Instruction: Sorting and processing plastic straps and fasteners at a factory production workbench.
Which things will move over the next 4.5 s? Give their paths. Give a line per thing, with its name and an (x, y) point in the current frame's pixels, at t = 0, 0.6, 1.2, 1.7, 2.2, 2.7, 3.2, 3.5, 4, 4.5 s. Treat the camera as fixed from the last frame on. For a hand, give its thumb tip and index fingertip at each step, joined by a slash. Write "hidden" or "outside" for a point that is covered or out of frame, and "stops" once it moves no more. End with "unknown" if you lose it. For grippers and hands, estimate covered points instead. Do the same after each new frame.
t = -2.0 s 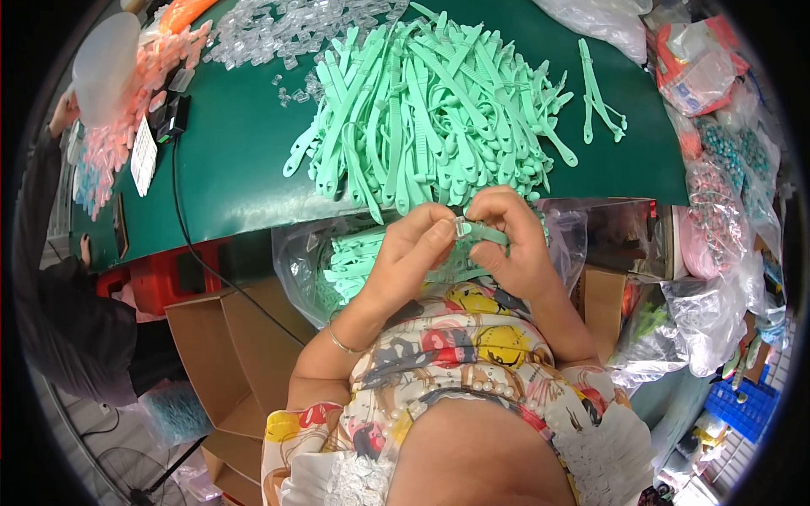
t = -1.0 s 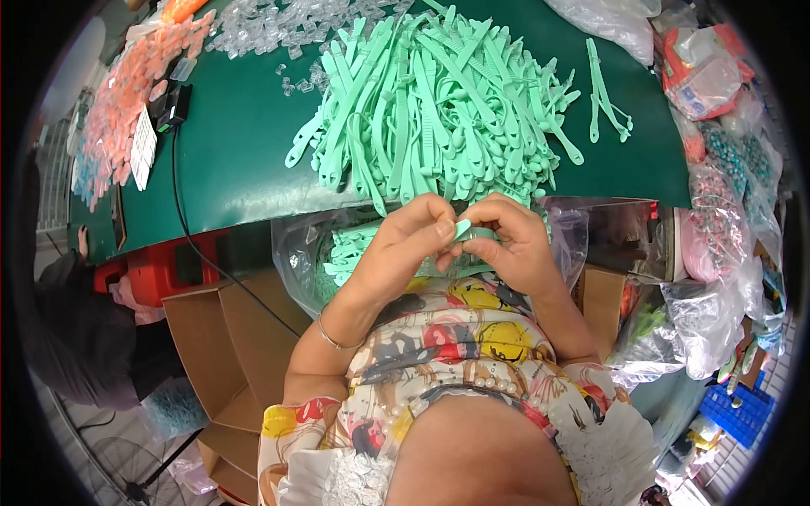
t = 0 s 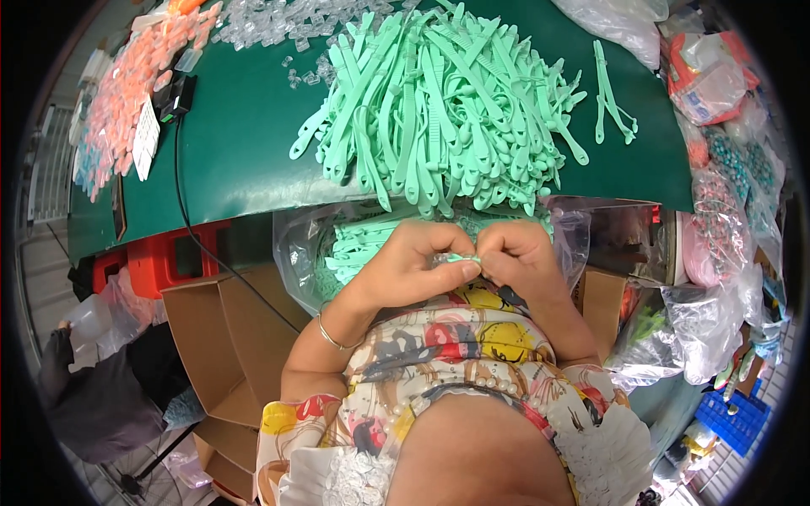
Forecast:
mint green strap assembly with clear buckle: (463, 258) (476, 241) (469, 249) (433, 241) hidden hidden hidden hidden hidden hidden
mint green plastic strap: (610, 100) (610, 100) (610, 100) (610, 100) (610, 104) (681, 111) (663, 119) (575, 106) (683, 132) (654, 194)
mint green plastic strap: hidden hidden hidden hidden hidden hidden (476, 82) (540, 125) (663, 127) (646, 209)
left hand: (474, 268)/(467, 264) (461, 230)/(464, 252) (421, 268)/(428, 244) (371, 272)/(371, 244) (399, 161)/(400, 143) (456, 70)/(469, 63) (456, 57)/(467, 50) (523, 86)/(549, 79) (588, 157)/(607, 153) (520, 55)/(522, 51)
right hand: (479, 251)/(484, 262) (468, 255)/(471, 222) (520, 260)/(524, 232) (601, 129)/(604, 119) (608, 74)/(611, 72) (688, 77)/(675, 68) (658, 84)/(640, 89) (565, 64)/(541, 82) (708, 100)/(682, 75) (671, 167)/(650, 151)

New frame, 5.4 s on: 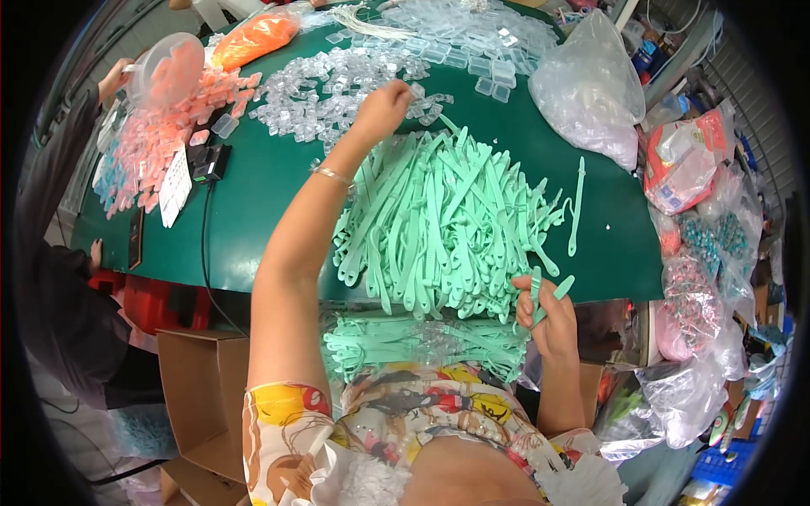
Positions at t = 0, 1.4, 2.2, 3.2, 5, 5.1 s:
mint green plastic strap: (532, 307) (501, 326) (498, 325) (496, 336) stops
mint green plastic strap: (538, 316) (481, 312) (472, 318) (465, 324) (458, 329) (457, 331)
clear plastic buckle: (408, 86) (464, 309) (452, 320) (446, 329) stops
left hand: (407, 99)/(409, 100) (460, 307)/(462, 310) (448, 312)/(452, 315) (446, 326)/(457, 330) (460, 343)/(455, 331) (461, 345)/(456, 333)
right hand: (542, 288)/(517, 280) (474, 313)/(479, 304) (462, 326)/(466, 312) (460, 331)/(462, 312) (471, 329)/(477, 329) (466, 332)/(473, 334)

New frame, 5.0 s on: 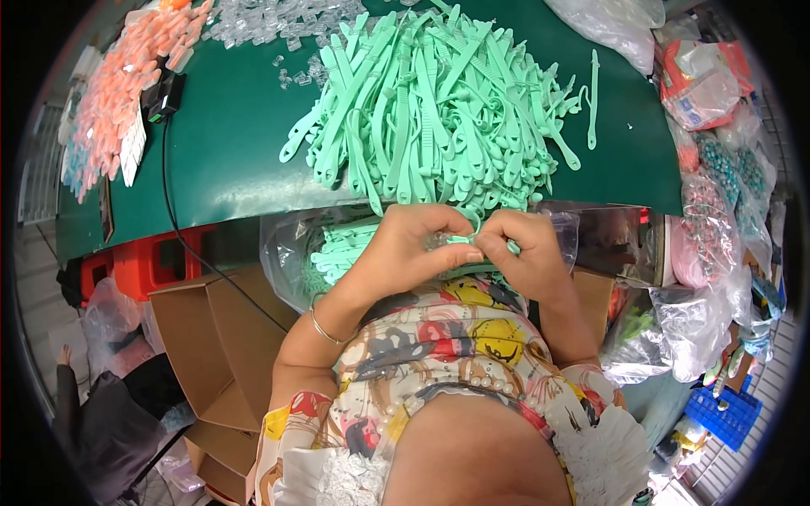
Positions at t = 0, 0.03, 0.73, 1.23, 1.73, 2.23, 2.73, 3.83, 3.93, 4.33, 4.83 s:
mint green plastic strap: (513, 247) (513, 247) (512, 228) (497, 248) (481, 238) (464, 227) (464, 231) (455, 244) (453, 244) (465, 241) (463, 266)
clear plastic buckle: (456, 240) (455, 242) (438, 240) (423, 196) (448, 209) (447, 217) (457, 229) (435, 245) (432, 247) (440, 243) (445, 261)
left hand: (473, 252)/(465, 238) (474, 255)/(466, 240) (444, 199)/(468, 231) (409, 193)/(423, 187) (460, 220)/(455, 215) (429, 199)/(439, 228) (448, 221)/(455, 229) (429, 238)/(425, 246) (428, 239)/(424, 247) (444, 240)/(434, 235) (460, 269)/(455, 273)
right hand: (486, 234)/(491, 235) (479, 239)/(487, 241) (474, 237)/(477, 204) (457, 250)/(458, 216) (466, 230)/(464, 218) (473, 217)/(457, 224) (474, 225)/(463, 231) (446, 256)/(445, 231) (446, 256)/(445, 231) (451, 238)/(457, 220) (471, 263)/(479, 279)

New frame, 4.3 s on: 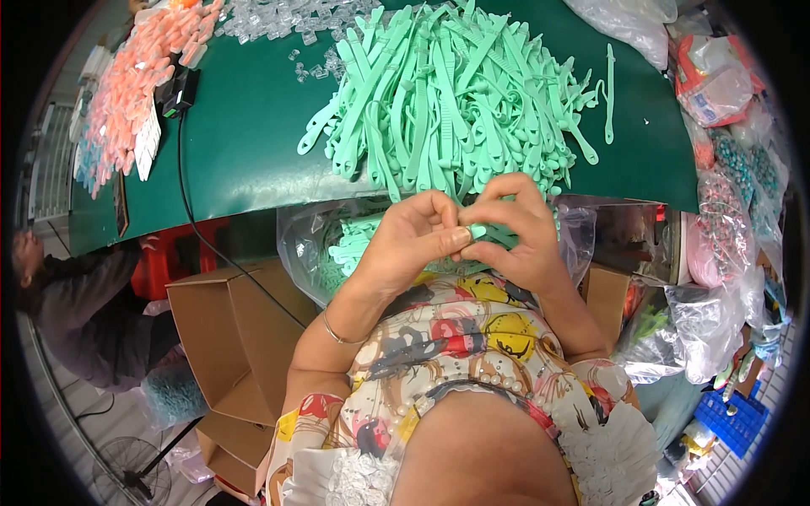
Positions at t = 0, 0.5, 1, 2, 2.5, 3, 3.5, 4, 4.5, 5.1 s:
mint green plastic strap: (483, 233) (482, 258) (486, 273) (546, 241) hidden hidden hidden hidden hidden hidden
clear plastic buckle: (458, 235) (464, 253) (462, 271) (490, 243) (450, 240) hidden hidden hidden hidden hidden
mint green plastic strap: (610, 95) (610, 95) (610, 95) (610, 95) (610, 95) (615, 97) (610, 116) (463, 100) (598, 51) (642, 189)
mint green plastic strap: hidden hidden hidden hidden hidden hidden (379, 89) (420, 76) (558, 64) (636, 200)
left hand: (463, 232)/(453, 227) (479, 261)/(473, 265) (465, 273)/(465, 283) (415, 260)/(424, 233) (377, 276)/(377, 250) (363, 94)/(355, 87) (376, 78)/(375, 77) (413, 74)/(401, 69) (418, 121)/(413, 97) (319, 32)/(309, 31)
right hand: (470, 230)/(476, 212) (490, 255)/(497, 272) (500, 265)/(509, 281) (536, 254)/(544, 230) (622, 91)/(623, 86) (607, 55)/(604, 49) (607, 43)/(592, 51) (420, 27)/(410, 36) (653, 25)/outside (687, 160)/(651, 138)

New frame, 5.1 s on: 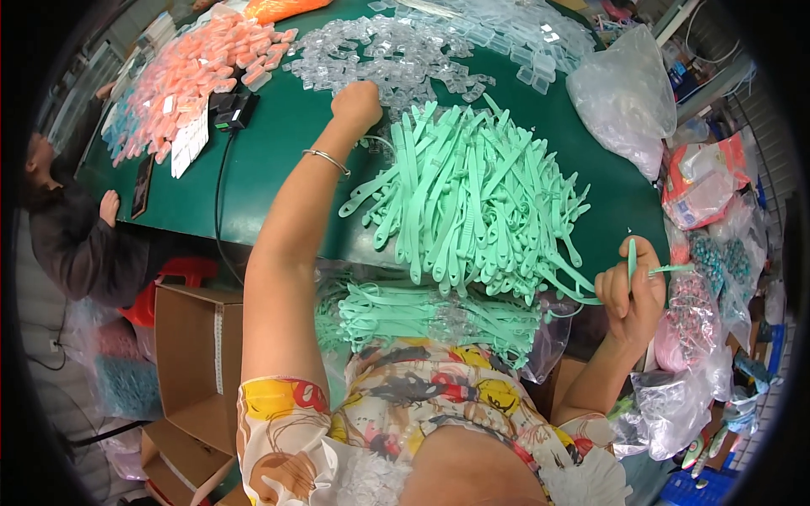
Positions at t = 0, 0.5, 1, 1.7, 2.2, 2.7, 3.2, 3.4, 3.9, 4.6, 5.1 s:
mint green plastic strap: (610, 288) (546, 278) (522, 289) (535, 303) (501, 290) (501, 306) (505, 325) (507, 316) (519, 318) (506, 325) (495, 298)
mint green plastic strap: (605, 296) (516, 290) (495, 300) (494, 301) (476, 301) (475, 309) (468, 304) (462, 311) (475, 325) (481, 310) (472, 317)
clear plastic buckle: hidden (481, 256) (490, 293) (481, 297) (463, 300) (459, 306) (458, 307) (454, 312) (457, 322) (455, 309) (440, 281)
left hand: (376, 104)/(367, 100) (472, 239)/(477, 249) (479, 277)/(487, 290) (473, 292)/(471, 292) (455, 286)/(462, 288) (462, 301)/(456, 306) (466, 310)/(461, 298) (466, 320)/(457, 307) (460, 315)/(461, 327) (455, 306)/(454, 319) (434, 258)/(445, 260)
right hand: (648, 267)/(623, 251) (522, 283)/(512, 280) (503, 293)/(494, 293) (510, 302)/(504, 304) (475, 314)/(474, 295) (465, 323)/(469, 296) (478, 308)/(478, 313) (477, 309)/(476, 316) (483, 321)/(485, 334) (468, 323)/(473, 298) (474, 304)/(463, 295)

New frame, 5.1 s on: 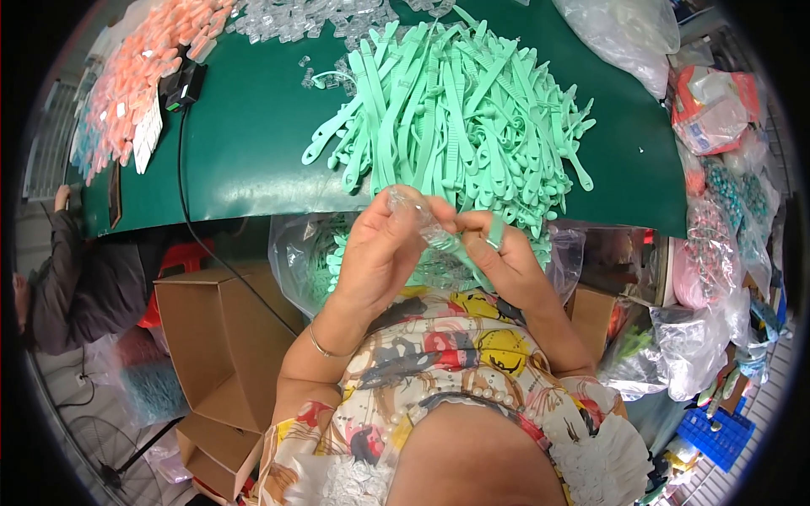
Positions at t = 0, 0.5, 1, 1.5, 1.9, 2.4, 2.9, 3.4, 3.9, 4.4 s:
mint green plastic strap: (495, 234) (482, 225) (472, 242) (470, 245) (473, 244) (474, 245) (475, 252) (469, 254) (464, 277) (479, 260)
mint green plastic strap: (468, 261) (437, 269) hidden hidden hidden hidden hidden hidden hidden hidden
clear plastic buckle: (424, 221) (441, 215) (454, 237) (465, 244) (459, 243) (455, 248) (452, 256) (447, 254) (447, 276) (455, 263)
left hand: (411, 194)/(426, 195) (449, 223)/(451, 223) (436, 229)/(448, 243) (443, 230)/(454, 248) (453, 238)/(452, 240) (446, 238)/(450, 242) (448, 249)/(444, 253) (454, 255)/(454, 244) (464, 285)/(460, 287) (461, 257)/(460, 275)
right hand: (470, 244)/(456, 233) (479, 244)/(468, 235) (486, 230)/(476, 238) (479, 233)/(468, 240) (481, 247)/(480, 242) (462, 259)/(467, 235) (459, 264)/(465, 237) (460, 262)/(465, 237) (472, 276)/(482, 289) (466, 262)/(469, 239)

